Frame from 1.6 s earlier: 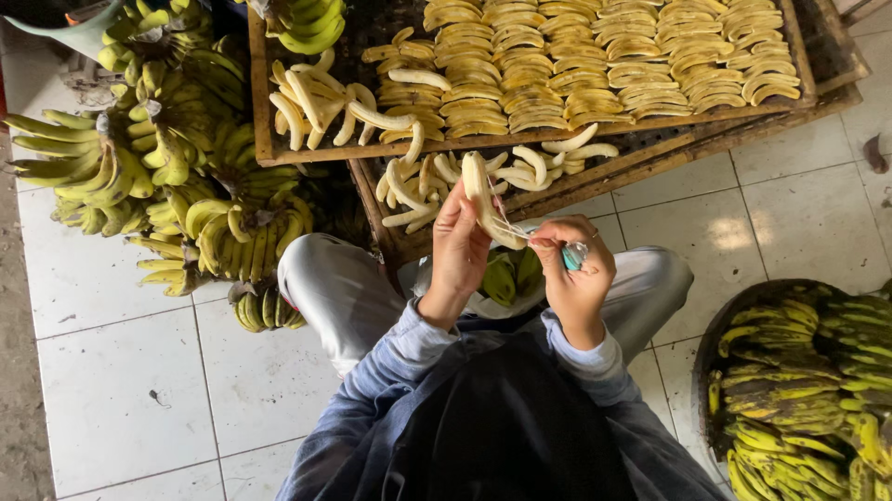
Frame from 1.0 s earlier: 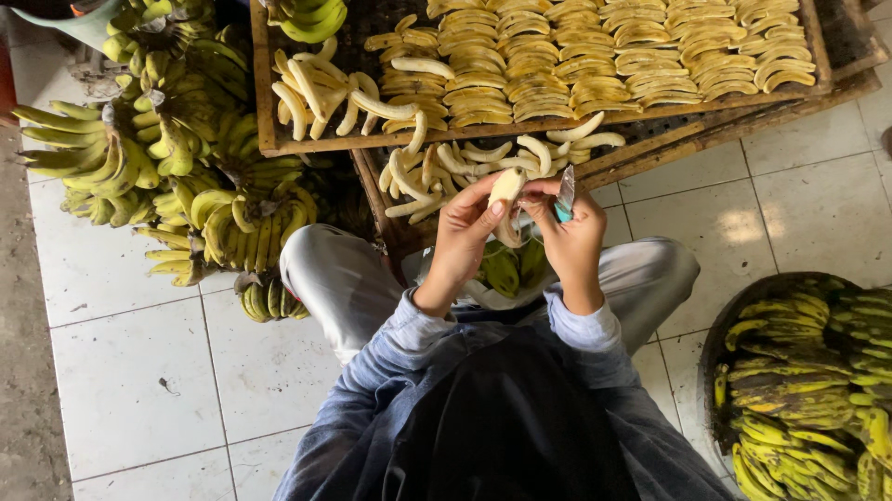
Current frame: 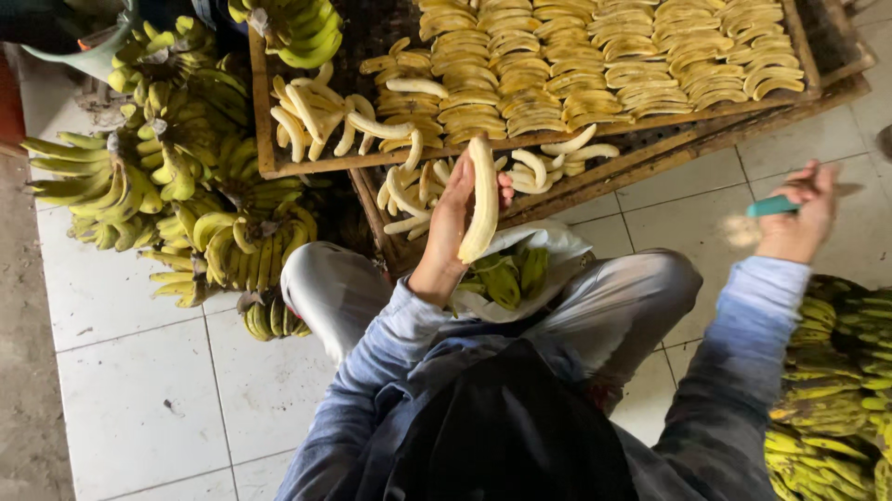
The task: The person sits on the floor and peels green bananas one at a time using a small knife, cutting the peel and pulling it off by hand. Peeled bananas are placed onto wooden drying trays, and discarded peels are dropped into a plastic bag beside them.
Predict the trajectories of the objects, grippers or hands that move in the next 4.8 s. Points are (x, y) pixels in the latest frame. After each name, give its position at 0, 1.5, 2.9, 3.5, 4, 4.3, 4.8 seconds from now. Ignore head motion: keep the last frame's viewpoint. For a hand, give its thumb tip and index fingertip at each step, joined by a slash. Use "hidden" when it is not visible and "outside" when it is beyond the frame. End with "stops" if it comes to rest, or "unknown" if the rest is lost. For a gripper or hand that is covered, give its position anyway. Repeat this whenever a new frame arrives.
small knife with teal handle: (787, 203) hidden hidden hidden hidden (387, 36) outside
peeled banana: (484, 199) (484, 213) (472, 234) (451, 207) (398, 146) (403, 133) (398, 114)
left hand: (464, 164)/(482, 137) (448, 175)/(467, 162) (443, 183)/(459, 169) (445, 175)/(455, 166) (391, 121)/(405, 112) (390, 117)/(370, 114) (408, 130)/(381, 121)
right hand: (855, 143)/(828, 145) (559, 255)/(551, 223) (509, 253)/(494, 219) (462, 199)/(450, 168) (431, 95)/(426, 74) (350, 20)/(373, 33) outside

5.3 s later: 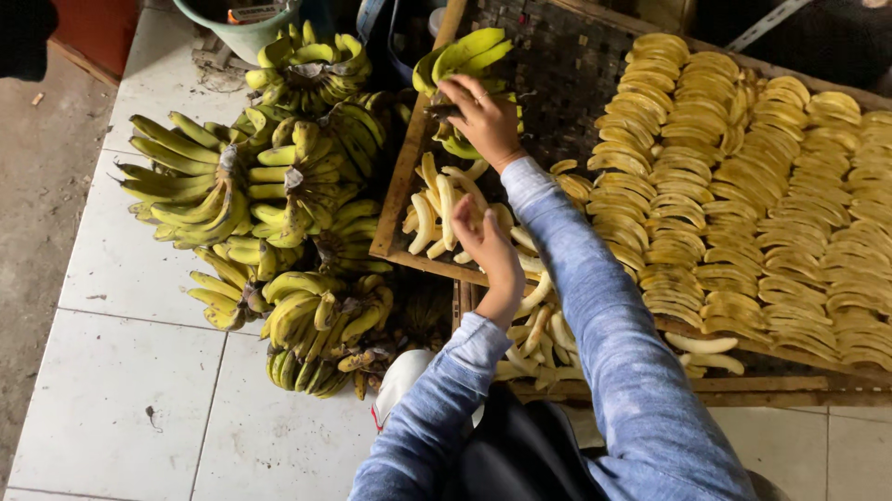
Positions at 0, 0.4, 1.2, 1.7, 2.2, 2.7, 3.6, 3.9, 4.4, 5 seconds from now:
small knife with teal handle: (564, 162) (602, 242) outside (690, 496) (583, 441) outside (685, 483) (683, 486) outside outside
banana, green then peeled: (467, 104) (568, 237) (670, 485) (653, 479) (615, 495) (619, 434) (652, 430) (643, 440) (662, 446) (647, 463)
left hand: (492, 208)/(467, 195) (568, 261)/(547, 205) (646, 462)/(680, 434) (634, 459)/(679, 460) outside/(614, 427) (603, 416)/(618, 387) (640, 444)/(652, 392) (624, 430)/(648, 393) (652, 464)/(655, 415) (632, 456)/(657, 434)
right hand: (446, 105)/(446, 71) (561, 245)/(577, 218) outside/(732, 493) outside/(687, 478) (584, 412)/(575, 424) (644, 482)/(655, 470) (701, 453)/(670, 449) (701, 456)/(669, 456) outside/(711, 478) (682, 483)/(699, 475)

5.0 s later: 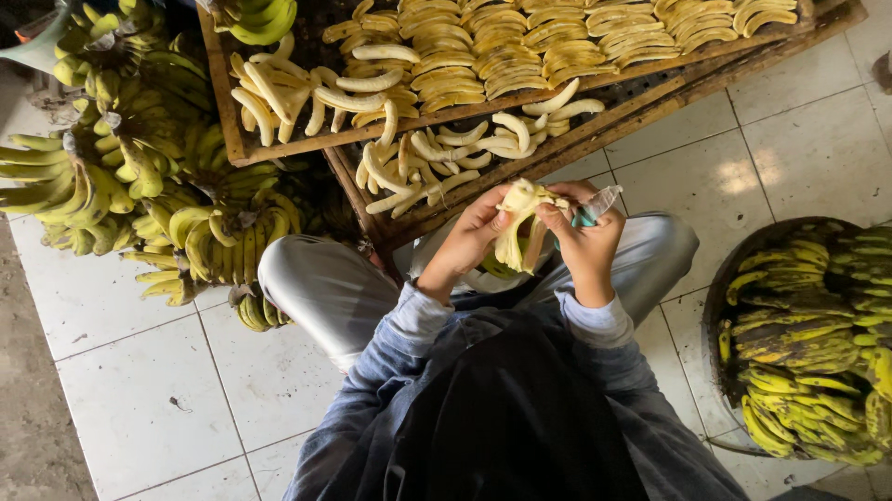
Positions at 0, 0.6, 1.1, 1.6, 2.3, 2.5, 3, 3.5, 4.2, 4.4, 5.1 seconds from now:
small knife with teal handle: (595, 209) (580, 227) (530, 255) (646, 224) (520, 245) (537, 214) (599, 213) (534, 210) (555, 242) (547, 259) hidden
banana, green then peeled: (519, 209) (446, 171) (476, 184) (489, 193) (484, 175) (491, 190) (492, 193) (503, 183) (484, 202) (477, 192) (464, 195)
left hand: (508, 211)/(527, 188) (440, 168)/(445, 153) (459, 177)/(483, 159) (477, 182)/(503, 166) (485, 177)/(482, 157) (448, 174)/(489, 161) (440, 176)/(487, 163) (475, 192)/(493, 171) (476, 178)/(492, 170) (460, 171)/(456, 132) (415, 158)/(431, 134)
right hand: (542, 204)/(553, 191) (541, 220)/(547, 214) (492, 231)/(500, 222) (588, 200)/(595, 191) (498, 237)/(498, 226) (511, 206)/(518, 200) (552, 194)/(561, 191) (502, 200)/(513, 194) (523, 239)/(547, 231) (524, 250)/(530, 226) (523, 264)/(510, 228)

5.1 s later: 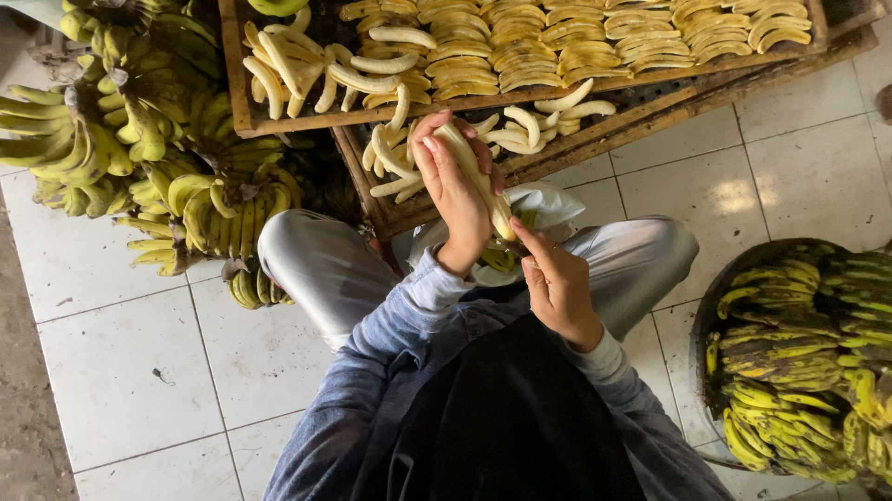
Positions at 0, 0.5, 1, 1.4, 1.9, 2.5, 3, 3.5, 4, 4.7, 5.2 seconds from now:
small knife with teal handle: hidden hidden hidden hidden hidden (353, 7) (239, 29) (341, 86) (480, 163) (516, 224) (532, 250)
banana, green then peeled: (474, 181) (475, 191) (469, 191) (449, 178) (408, 129) (396, 102) (393, 92) (390, 80) (386, 64) stops
banana, green then peeled: hidden hidden hidden hidden (285, 4) (285, 4) outside (349, 15) (473, 151) (504, 181) (456, 200)
left hand: (428, 139)/(446, 116) (432, 144)/(451, 122) (427, 142)/(447, 127) (418, 140)/(430, 127) (395, 97)/(410, 83) (386, 94)/(365, 83) (399, 86)/(381, 65) (386, 50)/(317, 22) (477, 168)/(466, 133) (493, 179)/(497, 152) (466, 224)/(459, 149)
right hand: (526, 255)/(517, 218) (515, 249)/(509, 216) (495, 218)/(489, 181) (456, 174)/(446, 139) (413, 96)/(406, 68) outside/(341, 10) (242, 11)/outside (366, 14)/outside (485, 174)/(492, 133) (525, 185)/(527, 170) (526, 219)/(516, 224)

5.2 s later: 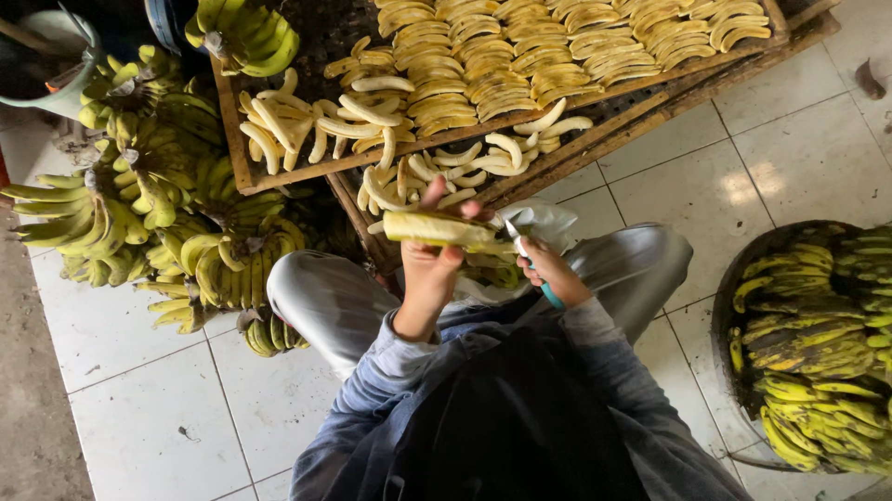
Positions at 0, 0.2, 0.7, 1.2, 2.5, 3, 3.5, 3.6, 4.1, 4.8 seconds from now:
small knife with teal handle: (532, 267) (511, 244) (527, 234) (526, 221) (590, 224) (548, 247) (516, 291) (520, 299) (542, 258) (740, 154)
banana, green then peeled: (439, 230) (441, 201) (474, 210) (475, 211) (482, 211) (447, 220) (453, 211) (454, 212) (474, 219) (491, 239)
banana peel: hidden hidden hidden hidden (557, 199) (519, 246) hidden hidden hidden hidden
left hand: (454, 251)/(440, 182) (428, 206)/(431, 162) (444, 198)/(481, 172) (466, 199)/(473, 185) (475, 213)/(470, 192) (416, 195)/(406, 169) (409, 188)/(411, 165) (412, 189)/(414, 168) (448, 176)/(465, 159) (486, 190)/(519, 179)
right hand: (523, 238)/(514, 244) (509, 237)/(517, 234) (499, 223)/(506, 220) (510, 205)/(500, 207) (610, 188)/(592, 198) (528, 228)/(525, 230) (476, 271)/(486, 255) (477, 274)/(486, 265) (507, 258)/(503, 239) (815, 128)/(798, 94)

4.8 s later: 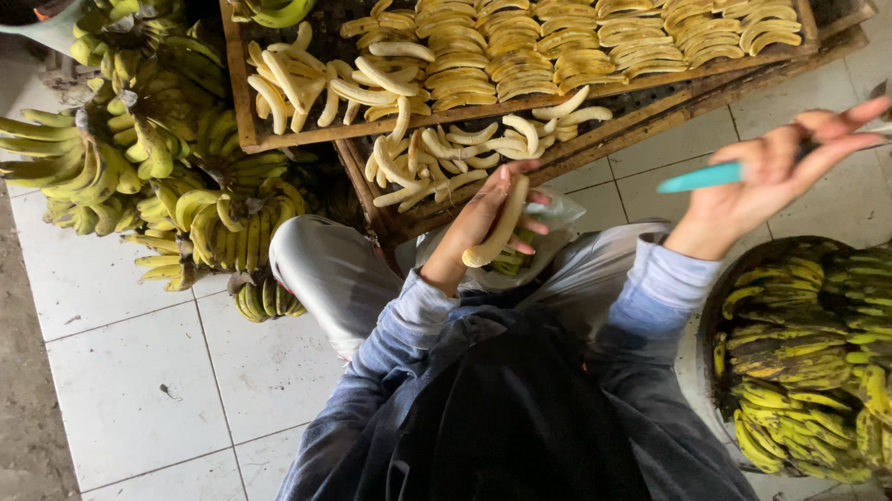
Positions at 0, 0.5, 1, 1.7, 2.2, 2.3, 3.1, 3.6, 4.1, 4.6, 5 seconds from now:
small knife with teal handle: (767, 160) hidden hidden hidden hidden hidden (542, 197) (474, 173) (408, 19) hidden hidden
banana, green then peeled: (503, 223) (450, 188) (442, 189) (458, 209) (482, 219) (483, 220) (466, 222) (435, 128) (408, 66) stops
green banana: hidden hidden hidden hidden hidden hidden hidden hidden (301, 20) (276, 6) (314, 12)
left hand: (503, 172)/(536, 164) (406, 159)/(419, 135) (396, 169)/(404, 142) (423, 165)/(442, 152) (466, 180)/(483, 174) (471, 186)/(488, 172) (471, 193)/(497, 193) (440, 125)/(445, 115) (341, 89)/(342, 82) (308, 104)/(306, 98) (335, 73)/(281, 53)
right hand: (848, 141)/(837, 103) (508, 256)/(497, 220) (505, 253)/(497, 219) (498, 238)/(490, 203) (495, 209)/(488, 173) (495, 199)/(490, 170) (546, 206)/(551, 203) (442, 162)/(444, 166) (382, 37)/(398, 32) (262, 16)/outside (313, 14)/outside

